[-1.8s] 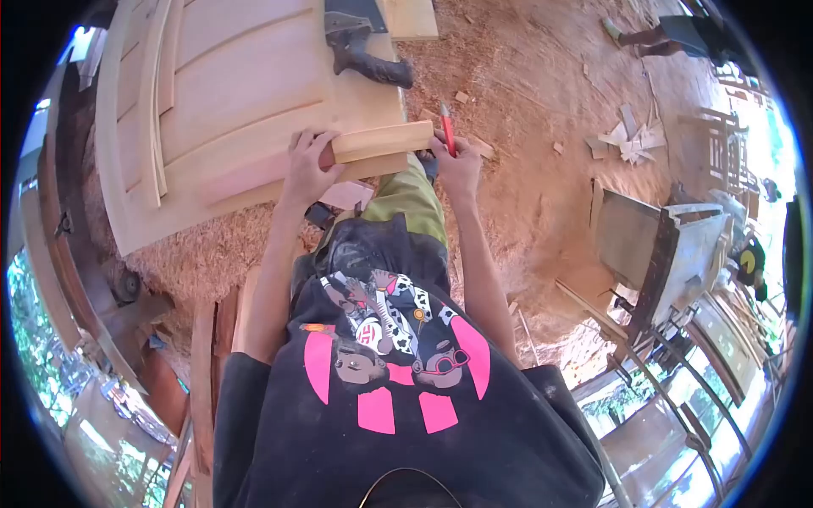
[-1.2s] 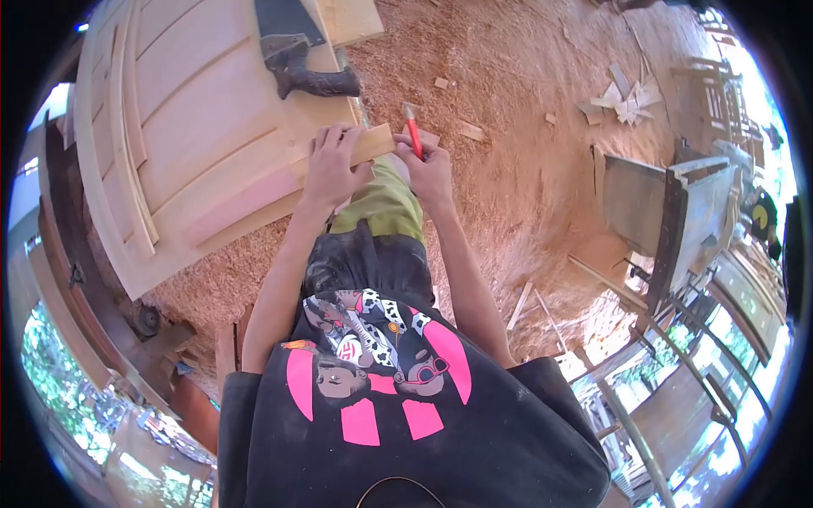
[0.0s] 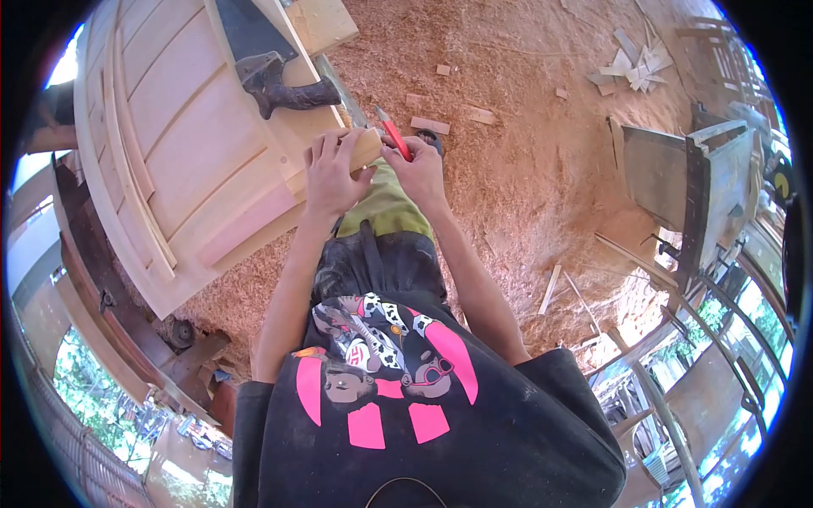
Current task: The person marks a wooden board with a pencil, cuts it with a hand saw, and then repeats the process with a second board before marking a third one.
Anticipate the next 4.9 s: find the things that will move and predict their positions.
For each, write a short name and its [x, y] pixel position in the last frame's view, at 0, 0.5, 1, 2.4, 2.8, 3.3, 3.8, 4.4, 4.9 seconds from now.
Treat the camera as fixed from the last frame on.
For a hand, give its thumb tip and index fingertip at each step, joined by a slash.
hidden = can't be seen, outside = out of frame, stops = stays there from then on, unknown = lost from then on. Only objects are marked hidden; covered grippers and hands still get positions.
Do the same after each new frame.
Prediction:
red carpenter pencil: [394, 135] [391, 141] [397, 113] [238, 169] [248, 166] [235, 133] [226, 105] [230, 124] [230, 124]
short pale wood block: [338, 160] [336, 162] [332, 166] [326, 167] [339, 157] [330, 160] [335, 164] [215, 191] [211, 196]
long pinkish wooden board: [267, 211] [267, 211] [267, 211] [267, 211] [267, 211] [267, 211] [267, 211] [284, 200] [308, 168]
left hand: [368, 170]/[362, 131] [375, 160]/[365, 128] [376, 156]/[358, 126] [370, 147]/[361, 130] [386, 154]/[379, 133] [379, 158]/[370, 135] [373, 157]/[362, 127] [231, 191]/[212, 169] [295, 200]/[279, 170]
right hand: [387, 151]/[391, 143] [385, 152]/[389, 147] [398, 136]/[403, 118] [237, 185]/[251, 173] [249, 182]/[262, 169] [247, 175]/[257, 165] [253, 118]/[229, 113] [347, 156]/[339, 129] [398, 133]/[385, 105]

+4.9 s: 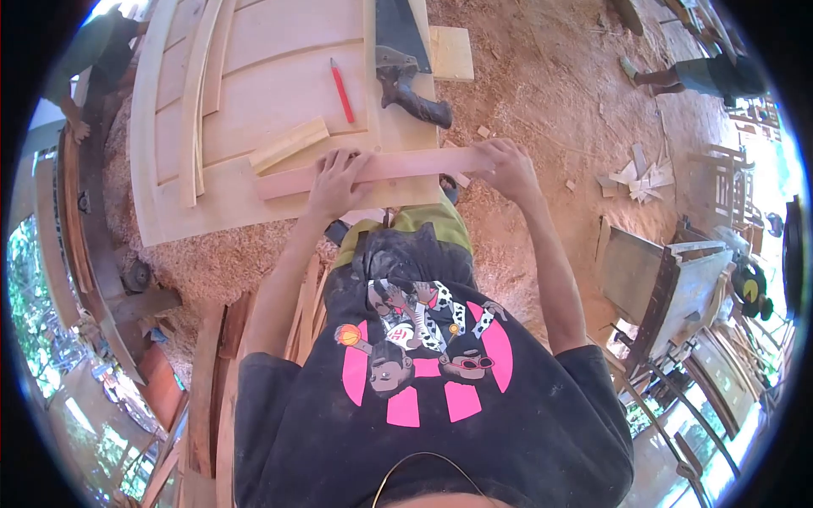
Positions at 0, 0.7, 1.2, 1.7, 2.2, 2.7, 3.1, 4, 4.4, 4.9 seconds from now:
hand saw with dark handle: [401, 53] [401, 53] [401, 53] [401, 53] [399, 37] [578, 226] [513, 259] [496, 279] [489, 277] [487, 281]
long pinkish wooden board: [379, 166] [400, 152] [391, 170] [405, 172] [411, 174] [415, 170] [414, 170] [417, 164] stops
left hand: [369, 187]/[369, 155] [394, 167]/[400, 138] [385, 185]/[384, 154] [401, 182]/[404, 155] [414, 186]/[409, 149] [419, 188]/[422, 160] [417, 188]/[423, 160] [448, 155]/[422, 156] stops
right hand: [477, 172]/[477, 147] [505, 161]/[506, 136] [493, 178]/[491, 153] [505, 176]/[503, 151] [401, 110]/[409, 69] [542, 290]/[542, 276] [501, 334]/[515, 309] [482, 346]/[505, 312] stops

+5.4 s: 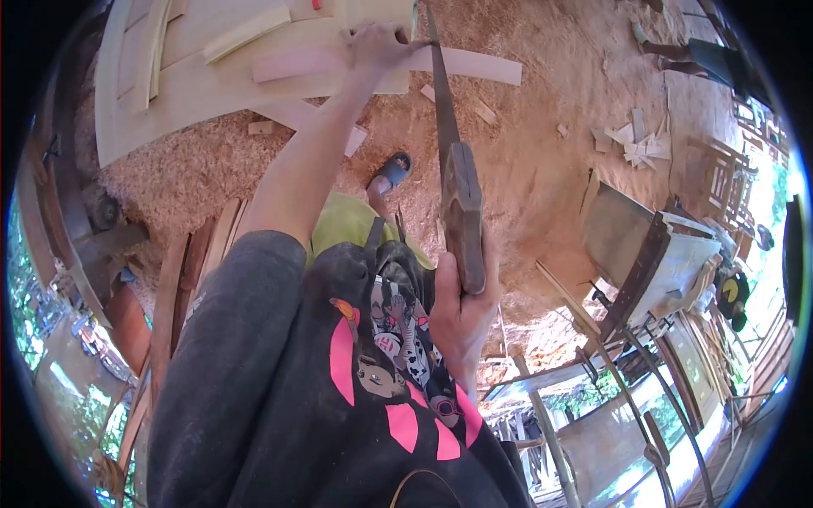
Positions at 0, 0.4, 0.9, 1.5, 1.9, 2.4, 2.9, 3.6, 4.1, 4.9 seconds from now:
hand saw with dark handle: [453, 152] [454, 151] [451, 145] [452, 144] [451, 129] [445, 85] [449, 69] [452, 112] [453, 107] [440, 35]
right hand: [445, 252]/[483, 210] [448, 250]/[476, 211] [454, 240]/[472, 206] [453, 249]/[484, 210] [454, 224]/[477, 190] [443, 163]/[453, 142] [449, 138]/[461, 126] [464, 236]/[488, 195] [465, 242]/[486, 202] [439, 78]/[450, 75]

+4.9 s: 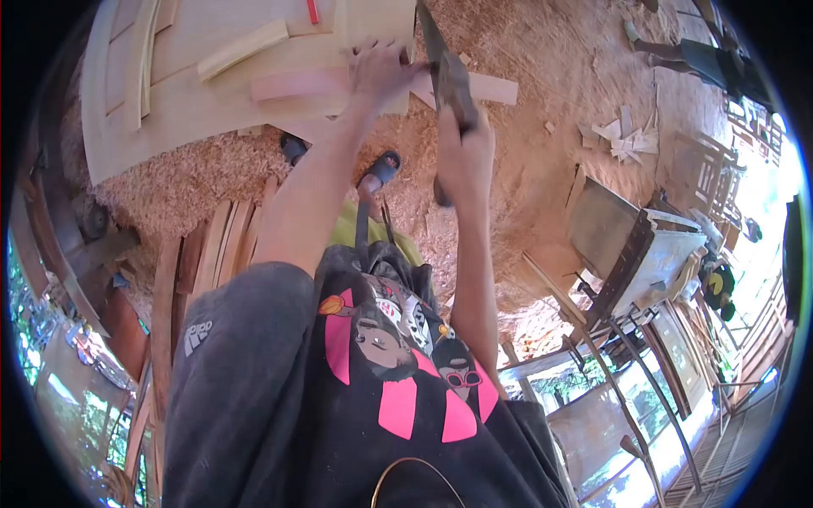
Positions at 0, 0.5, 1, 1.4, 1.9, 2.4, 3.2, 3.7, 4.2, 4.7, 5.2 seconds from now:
hand saw with dark handle: [447, 74] [457, 105] [457, 96] [457, 152] [459, 132] [461, 132] [450, 116] [454, 149] [464, 182] [469, 207] [453, 128]
long pinkish wooden board: [386, 80] [390, 83] [388, 90] [385, 89] [386, 89] [387, 90] [386, 90] [385, 89] [386, 90] [387, 89] [386, 104]
left hand: [425, 66]/[400, 65] [430, 84]/[408, 74] [419, 97]/[414, 73] [422, 79]/[406, 72] [427, 79]/[405, 72] [422, 79]/[406, 75] [423, 79]/[409, 74] [425, 81]/[407, 75] [422, 80]/[406, 76] [426, 83]/[407, 77] [422, 87]/[406, 84]
right hand: [444, 114]/[452, 105] [450, 146]/[461, 138] [458, 138]/[471, 124] [457, 232]/[473, 202] [456, 196]/[474, 172] [459, 195]/[469, 176] [449, 174]/[460, 158] [451, 226]/[470, 196] [461, 264]/[481, 226] [467, 292]/[489, 255] [451, 187]/[457, 176]

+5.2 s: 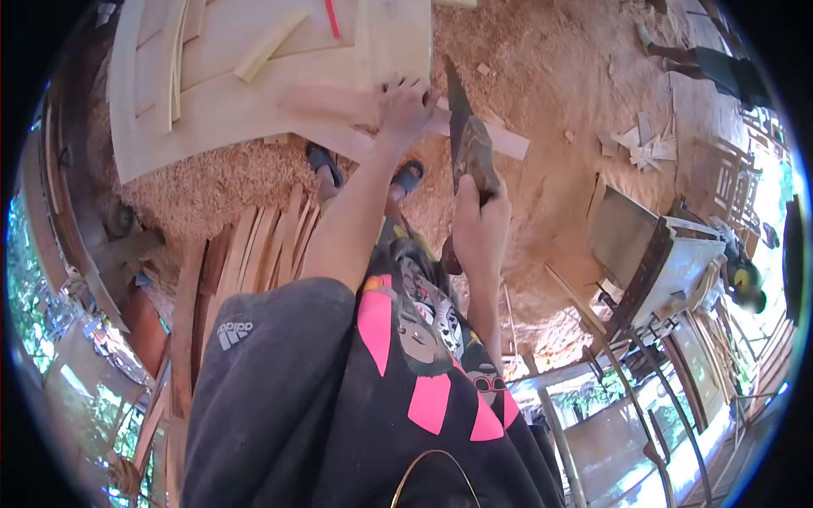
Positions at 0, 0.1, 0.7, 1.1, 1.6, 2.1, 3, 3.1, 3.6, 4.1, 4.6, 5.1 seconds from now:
hand saw with dark handle: [467, 133] [476, 115] [514, 208] [497, 149] [503, 156] [495, 124] [481, 97] [488, 104] [486, 96] [499, 121] [483, 150] [494, 242]
long pinkish wooden board: [406, 113] [412, 105] [415, 89] [413, 91] [420, 91] [417, 87] [420, 93] [420, 92] [424, 93] [427, 94] [388, 95] [366, 100]
left hand: [440, 97]/[425, 94] [441, 88]/[425, 84] [441, 80]/[428, 74] [437, 85]/[423, 77] [446, 87]/[428, 77] [438, 85]/[425, 73] [445, 88]/[429, 78] stops
right hand: [466, 189]/[473, 179] [473, 158]/[483, 146] [517, 301]/[535, 261] [505, 234]/[515, 206] [495, 250]/[516, 211] [485, 196]/[501, 173] [466, 137]/[472, 131] [472, 139]/[481, 130] [468, 124]/[476, 116] [474, 167]/[486, 150] [457, 170]/[471, 157] [489, 248]/[490, 241]

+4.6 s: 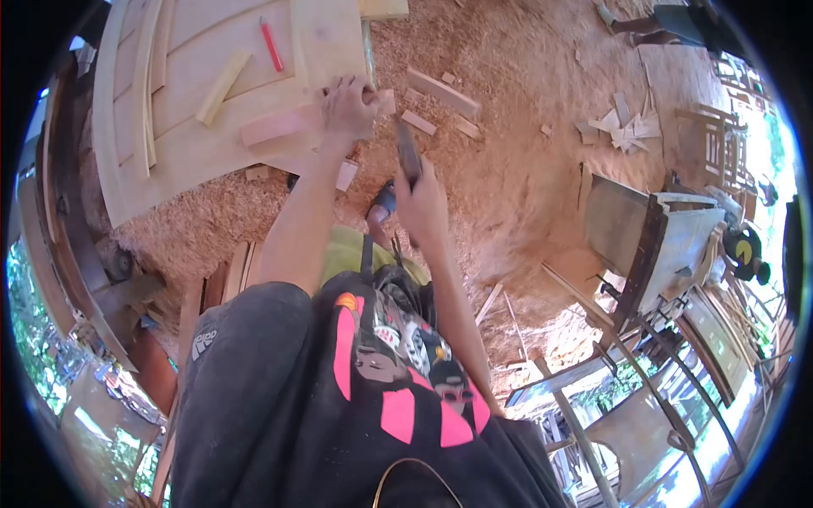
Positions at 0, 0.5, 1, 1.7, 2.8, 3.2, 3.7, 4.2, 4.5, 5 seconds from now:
red carpenter pencil: [272, 44] [272, 44] [272, 44] [272, 44] [272, 44] [272, 44] [277, 45] [402, 109] [393, 110] [394, 114]
hand saw with dark handle: [406, 150] [463, 241] [484, 164] outside outside stops
short pale wood block: [224, 86] [224, 86] [224, 86] [225, 87] [236, 97] [241, 102] [265, 131] [334, 119] stops
long pinkish wooden board: [318, 117] [301, 126] [298, 128] [260, 118] stops
left hand: [384, 94]/[368, 95] [387, 99]/[369, 96] [335, 128]/[326, 97] [226, 109]/[205, 91] [224, 121]/[213, 97] [227, 130]/[215, 103] [247, 156]/[237, 124] [320, 135]/[325, 103] [323, 135]/[329, 103] [319, 126]/[328, 102]
right hand: [400, 177]/[417, 162] [464, 254]/[467, 247] [469, 190]/[500, 155] [320, 22]/outside unknown

